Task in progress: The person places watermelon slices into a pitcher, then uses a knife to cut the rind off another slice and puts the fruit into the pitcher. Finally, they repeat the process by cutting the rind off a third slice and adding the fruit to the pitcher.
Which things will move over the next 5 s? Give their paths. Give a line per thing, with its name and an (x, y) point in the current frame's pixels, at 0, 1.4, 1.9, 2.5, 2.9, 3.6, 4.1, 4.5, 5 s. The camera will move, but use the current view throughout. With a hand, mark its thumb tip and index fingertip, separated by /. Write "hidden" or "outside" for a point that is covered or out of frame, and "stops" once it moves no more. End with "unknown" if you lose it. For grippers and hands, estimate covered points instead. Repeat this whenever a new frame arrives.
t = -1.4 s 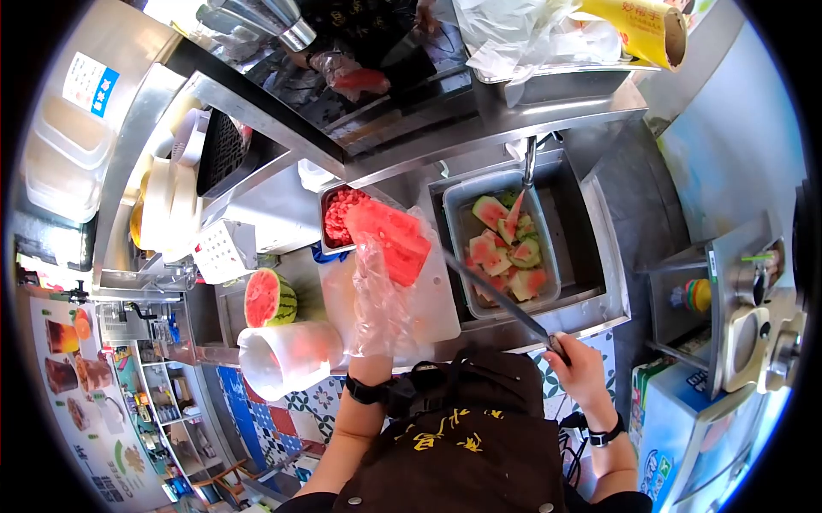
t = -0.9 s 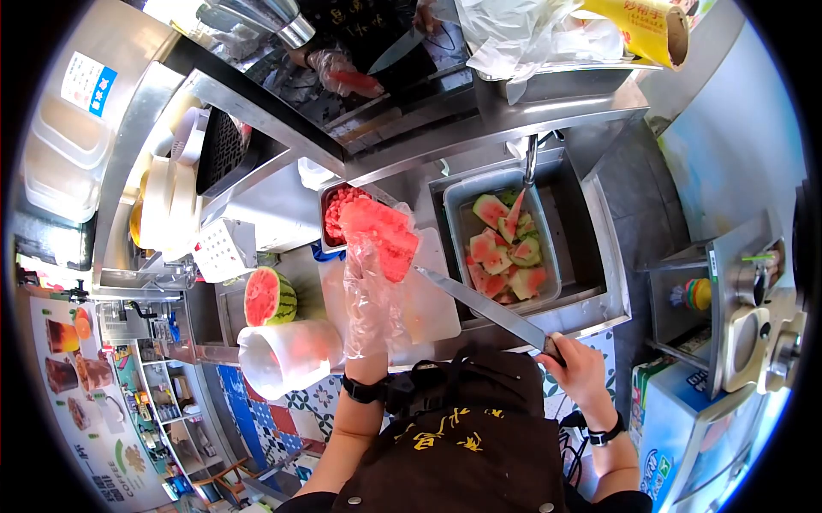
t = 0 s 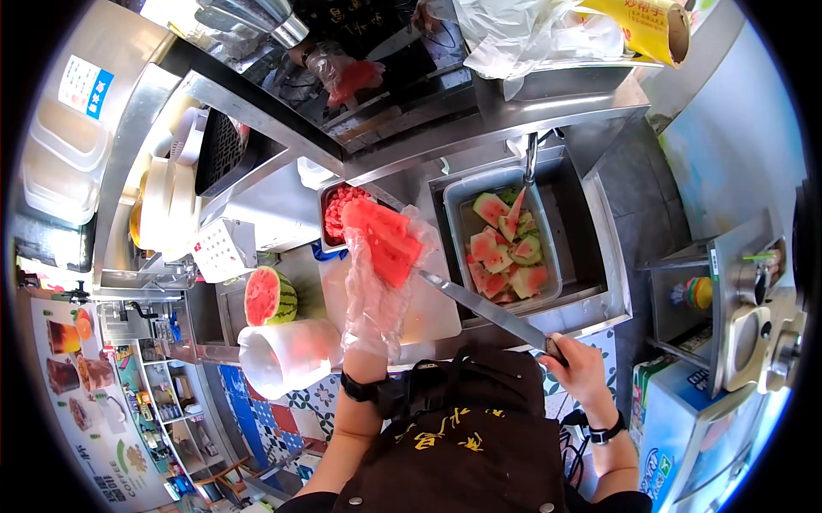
long kitchen knife with black handle: (498, 314) (515, 302) (504, 314) (515, 295) (505, 285) (512, 263) (493, 232) stops
peeled red watermelon slice: (384, 240) (385, 235) (413, 235) (414, 248) (404, 254) (413, 254) (387, 288) (370, 295) (365, 298)
left hand: (361, 235)/(384, 211) (395, 244)/(381, 213) (417, 247)/(410, 218) (407, 243)/(411, 229) (395, 249)/(398, 238) (403, 248)/(407, 241) (379, 283)/(383, 273) (360, 290)/(368, 284) (355, 293)/(360, 285)
right hand: (536, 362)/(551, 338) (542, 354)/(549, 342) (537, 355)/(542, 345) (535, 312)/(539, 332) (519, 294)/(530, 315) (524, 289)/(537, 289) (475, 275)/(473, 268) (478, 275)/(482, 269) (479, 272)/(483, 262)

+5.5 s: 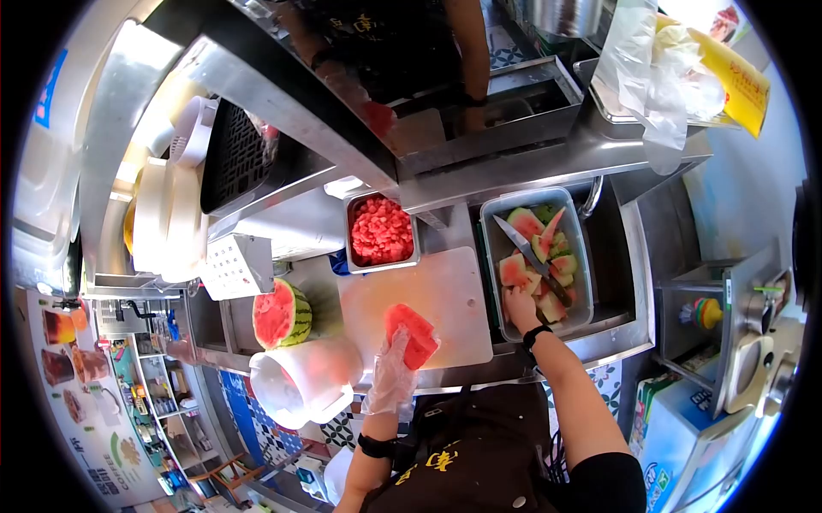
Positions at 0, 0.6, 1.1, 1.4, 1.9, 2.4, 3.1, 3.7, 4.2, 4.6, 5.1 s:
long kitchen knife with black handle: (530, 256) (530, 256) (530, 256) (530, 256) (528, 251) (527, 253) (555, 277) (495, 328) (466, 362) (466, 377) (486, 348)
peeled red watermelon slice: (411, 335) (409, 337) (403, 330) (391, 322) (416, 310) (416, 305) (305, 383) (337, 369) stops
watermelon wedge: hidden hidden hidden hidden hidden hidden hidden hidden (288, 376) (292, 381) (244, 418)
left hand: (402, 332)/(405, 319) (395, 335)/(399, 323) (379, 333)/(386, 319) (363, 331)/(373, 317) (374, 311)/(409, 295) (379, 297)/(406, 282) (284, 382)/(280, 375) (288, 379)/(279, 375) (295, 369)/(282, 355) (300, 374)/(283, 362) (232, 423)/(234, 400)
right hand: (510, 299)/(511, 295) (520, 304)/(522, 297) (497, 280)/(495, 279) (399, 227)/(395, 227) (550, 297)/(559, 283) (544, 291)/(554, 275) (563, 331)/(560, 322) (523, 363)/(518, 359) (481, 404)/(475, 401) (480, 419)/(475, 417) (499, 394)/(496, 388)

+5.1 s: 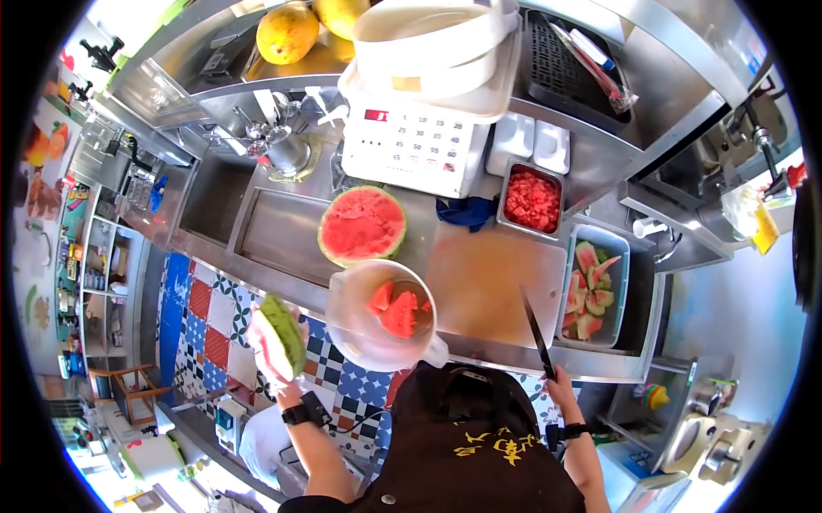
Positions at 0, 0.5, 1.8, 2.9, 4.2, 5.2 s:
long kitchen knife with black handle: (539, 340) (569, 334) (560, 313) (562, 319) (542, 321) (567, 322)
watermelon wedge: (279, 339) (545, 327) (539, 293) (541, 293) (531, 306) (535, 310)
left hand: (259, 340)/(269, 309) (533, 314)/(538, 282) (541, 319)/(515, 274) (545, 288)/(532, 269) (530, 296)/(517, 277) (538, 297)/(521, 278)
right hand: (546, 381)/(545, 376) (578, 359)/(579, 352) (578, 349)/(581, 353) (563, 338)/(558, 362) (534, 348)/(537, 354) (559, 344)/(563, 359)

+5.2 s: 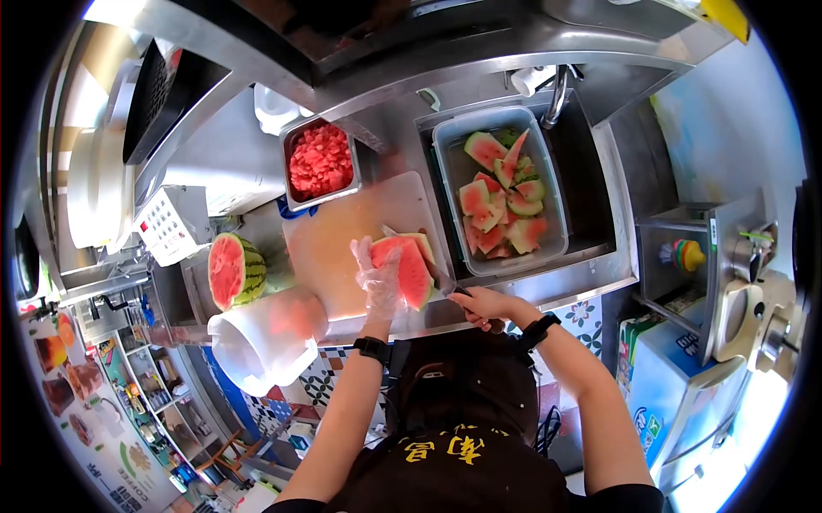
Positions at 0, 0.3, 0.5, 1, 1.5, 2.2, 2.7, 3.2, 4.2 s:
long kitchen knife with black handle: (435, 274) (438, 269) (454, 259) (468, 278) (434, 258) (419, 257) (417, 268) (447, 255) (448, 243)
watermelon wedge: (403, 268) (391, 274) (392, 276) (385, 258) (372, 255) (364, 258) (361, 255) (364, 256) (403, 256)
large oval piece of watermelon rind: hidden (421, 257) (422, 265) (433, 251) (480, 188) (480, 188) (480, 188) (480, 188) hidden
wedge-shaped piece of watermelon rind: hidden hidden hidden hidden hidden hidden hidden (449, 192) (483, 193)
left hand: (396, 254)/(368, 240) (388, 258)/(361, 240) (398, 268)/(368, 237) (407, 282)/(368, 237) (381, 258)/(355, 243) (376, 260)/(351, 250) (378, 254)/(352, 244) (382, 282)/(365, 249) (402, 256)/(386, 229)
right hand: (450, 297)/(467, 311) (462, 289)/(476, 304) (476, 288)/(486, 296) (482, 298)/(499, 296) (454, 291)/(465, 299) (443, 293)/(458, 295) (431, 292)/(443, 304) (450, 289)/(466, 290) (468, 278)/(486, 282)

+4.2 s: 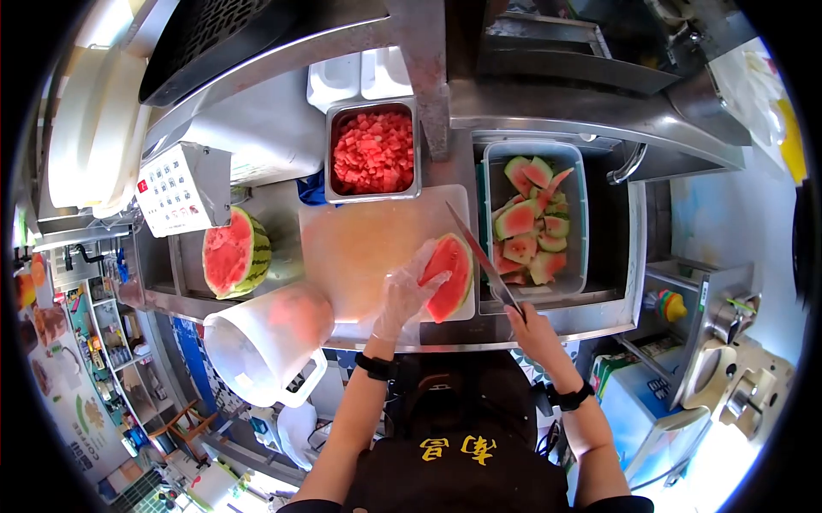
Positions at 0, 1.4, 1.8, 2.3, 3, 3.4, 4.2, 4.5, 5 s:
long kitchen knife with black handle: (491, 269) (494, 283) (487, 294) (486, 284) (488, 301) (486, 299) (474, 303) (507, 276) (426, 296)
watermelon wedge: (446, 276) (451, 281) (452, 284) (444, 284) (445, 277) (443, 278) (437, 272) (418, 273) (399, 270)
small pale green piece of watermelon rind: hidden (514, 201) (500, 186) stops
green piece of watermelon rind: hidden hidden (475, 306) (483, 258) (552, 245) stops
left hand: (444, 276)/(432, 244) (446, 272)/(433, 260) (446, 278)/(431, 269) (452, 285)/(418, 260) (472, 304)/(437, 254) (469, 304)/(434, 255) (471, 287)/(425, 248) (437, 294)/(399, 243) (396, 293)/(387, 266)
right hand: (507, 309)/(518, 313) (503, 314)/(511, 317) (504, 336)/(516, 338) (476, 301)/(492, 300) (501, 347)/(510, 350) (501, 339)/(510, 345) (479, 322)/(494, 320) (514, 320)/(525, 318) (459, 335)/(474, 324)

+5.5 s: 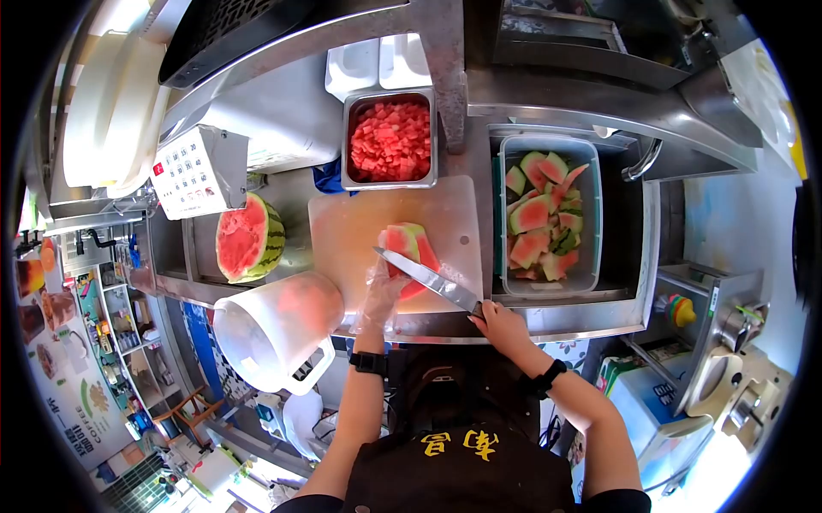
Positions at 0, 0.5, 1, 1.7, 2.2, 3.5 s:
long kitchen knife with black handle: (434, 281) (435, 247) (447, 272) (444, 266) (446, 262) (459, 248)
thin pale sliver of watermelon rind: hidden (411, 237) (432, 241) (432, 241) (429, 239) hidden
left hand: (413, 274)/(396, 237) (418, 271)/(391, 233) (425, 279)/(407, 234) (424, 265)/(407, 230) (425, 265)/(406, 229) (366, 262)/(355, 246)
right hand: (471, 320)/(486, 309) (462, 284)/(477, 281) (468, 314)/(480, 312) (473, 303)/(492, 300) (462, 302)/(479, 300) (485, 290)/(498, 276)

